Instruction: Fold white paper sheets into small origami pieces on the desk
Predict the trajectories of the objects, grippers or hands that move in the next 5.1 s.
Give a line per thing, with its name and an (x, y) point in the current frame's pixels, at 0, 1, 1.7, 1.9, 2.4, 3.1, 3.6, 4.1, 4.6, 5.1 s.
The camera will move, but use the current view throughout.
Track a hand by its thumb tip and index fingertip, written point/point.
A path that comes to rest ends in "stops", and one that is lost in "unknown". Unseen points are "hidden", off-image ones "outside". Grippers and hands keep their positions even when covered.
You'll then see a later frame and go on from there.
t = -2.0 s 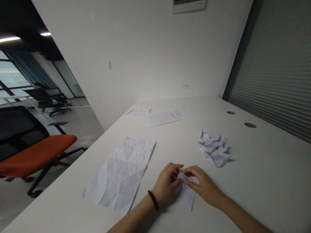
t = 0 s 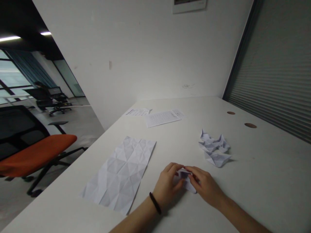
small white origami paper boat: (186, 179) (184, 178) (184, 178) (184, 178) (184, 177) (184, 179) (185, 184) (186, 186) (187, 189) (188, 178)
left hand: (181, 180)/(185, 169) (182, 186)/(184, 181) (182, 185)/(182, 181) (181, 184)/(182, 181) (181, 183)/(183, 180) (177, 175)/(181, 167) (178, 179)/(183, 174) (179, 185)/(184, 169) (181, 187)/(186, 170) (184, 180)/(183, 164)
right hand: (190, 175)/(183, 169) (188, 184)/(185, 181) (188, 184)/(186, 182) (187, 183)/(186, 182) (187, 182)/(185, 181) (186, 173)/(182, 169) (186, 177)/(180, 173) (187, 179)/(182, 177) (185, 184)/(184, 178) (185, 177)/(186, 169)

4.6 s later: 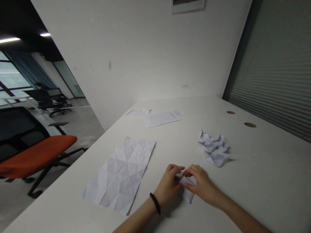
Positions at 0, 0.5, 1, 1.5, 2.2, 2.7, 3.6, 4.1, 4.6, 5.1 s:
small white origami paper boat: (187, 189) (188, 178) (185, 173) (187, 181) (185, 175) (185, 178) (183, 179) (184, 173) (183, 169) (193, 158)
left hand: (181, 187)/(186, 170) (184, 179)/(183, 164) (181, 175)/(181, 174) (184, 188)/(187, 180) (181, 177)/(183, 167) (183, 182)/(186, 172) (179, 175)/(183, 175) (175, 170)/(176, 173) (163, 166)/(165, 170) (161, 165)/(163, 157)
right hand: (185, 184)/(184, 178) (185, 177)/(185, 168) (187, 178)/(184, 176) (188, 181)/(186, 183) (184, 173)/(183, 173) (187, 179)/(184, 175) (186, 175)/(185, 177) (189, 172)/(190, 176) (198, 166)/(197, 170) (203, 162)/(199, 162)

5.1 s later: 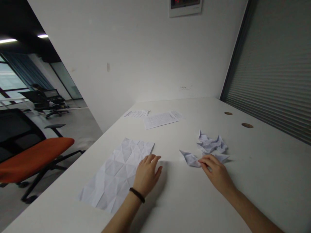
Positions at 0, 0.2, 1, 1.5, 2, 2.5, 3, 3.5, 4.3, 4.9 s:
small white origami paper boat: (191, 159) (195, 154) (199, 146) stops
creased white paper sheet: (120, 174) (120, 174) (120, 173) (153, 171) (179, 182) (179, 182) (176, 183) (176, 182) (177, 183) (180, 181)
left hand: (160, 166)/(162, 159) (152, 169)/(151, 158) (148, 166)/(145, 158) (150, 168)/(142, 157) (167, 173)/(165, 159) (168, 176)/(163, 159) (165, 177)/(160, 160) (155, 167)/(151, 148) (156, 169)/(163, 171) (181, 191)/(180, 169)
right hand: (202, 163)/(198, 163) (202, 162)/(196, 159) (191, 177)/(184, 169) (189, 179)/(184, 165) (190, 176)/(186, 163) (190, 179)/(187, 162) (190, 170)/(189, 157) (195, 170)/(191, 158) (197, 170)/(192, 169) (191, 176)/(189, 160)

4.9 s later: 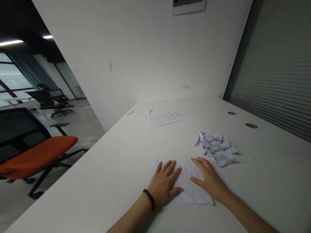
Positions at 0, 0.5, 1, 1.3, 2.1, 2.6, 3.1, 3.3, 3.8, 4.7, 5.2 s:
creased white paper sheet: (183, 182) (182, 181) (178, 179) (176, 178) (179, 176) (179, 177) (179, 172) (182, 167) (184, 176) (184, 185) (183, 198)
left hand: (183, 192)/(182, 169) (184, 192)/(181, 168) (175, 179)/(164, 153) (167, 164)/(160, 147) (173, 183)/(177, 177) (164, 180)/(165, 184) (158, 177)/(168, 169) (160, 170)/(166, 169) (160, 167)/(161, 170) (172, 180)/(179, 174) (171, 195)/(170, 177)
right hand: (193, 177)/(191, 160) (199, 169)/(196, 152) (200, 183)/(184, 179) (190, 194)/(183, 171) (194, 183)/(187, 176) (195, 173)/(192, 174) (202, 180)/(196, 182) (207, 179)/(193, 171) (199, 169)/(197, 171) (195, 177)/(191, 169) (196, 186)/(195, 179)

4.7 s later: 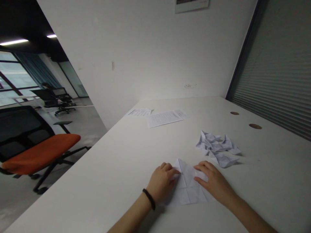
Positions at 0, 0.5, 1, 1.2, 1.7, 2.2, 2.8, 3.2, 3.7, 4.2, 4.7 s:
creased white paper sheet: (185, 185) (184, 198) (181, 158) (186, 159) (181, 178) (184, 170) (183, 170) (184, 172) (190, 180) (186, 181) (185, 183)
left hand: (173, 180)/(180, 174) (172, 195)/(171, 176) (177, 168)/(174, 170) (183, 173)/(181, 176) (162, 160)/(166, 156) (169, 175)/(176, 172) (181, 189)/(181, 170) (175, 174)/(179, 161) (178, 177)/(183, 161) (181, 193)/(186, 176) (183, 186)/(185, 176)
right hand: (197, 177)/(193, 169) (197, 186)/(197, 179) (198, 168)/(195, 156) (189, 176)/(188, 170) (209, 172)/(195, 171) (201, 170)/(203, 176) (191, 182)/(186, 171) (197, 175)/(190, 171) (200, 174)/(195, 165) (203, 185)/(184, 171) (188, 189)/(184, 180)

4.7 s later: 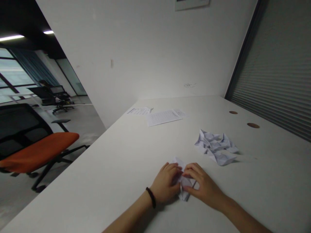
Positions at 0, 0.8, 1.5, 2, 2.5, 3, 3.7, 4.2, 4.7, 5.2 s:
creased white paper sheet: (184, 181) (185, 172) (184, 172) (186, 176) (184, 173) (184, 173) (186, 184) (188, 195) (181, 158) (192, 173)
left hand: (181, 183)/(184, 174) (182, 180)/(172, 151) (180, 187)/(184, 170) (186, 200)/(189, 183) (183, 190)/(187, 174) (185, 189)/(187, 181) (172, 174)/(179, 166) (179, 182)/(179, 157) (172, 162)/(167, 162) (172, 171)/(180, 163)
right hand: (187, 186)/(183, 178) (183, 187)/(180, 173) (192, 179)/(184, 167) (194, 187)/(182, 172) (189, 187)/(186, 179) (193, 194)/(187, 183) (193, 172)/(190, 170) (190, 181)/(190, 176) (197, 167)/(193, 156) (203, 168)/(193, 160)

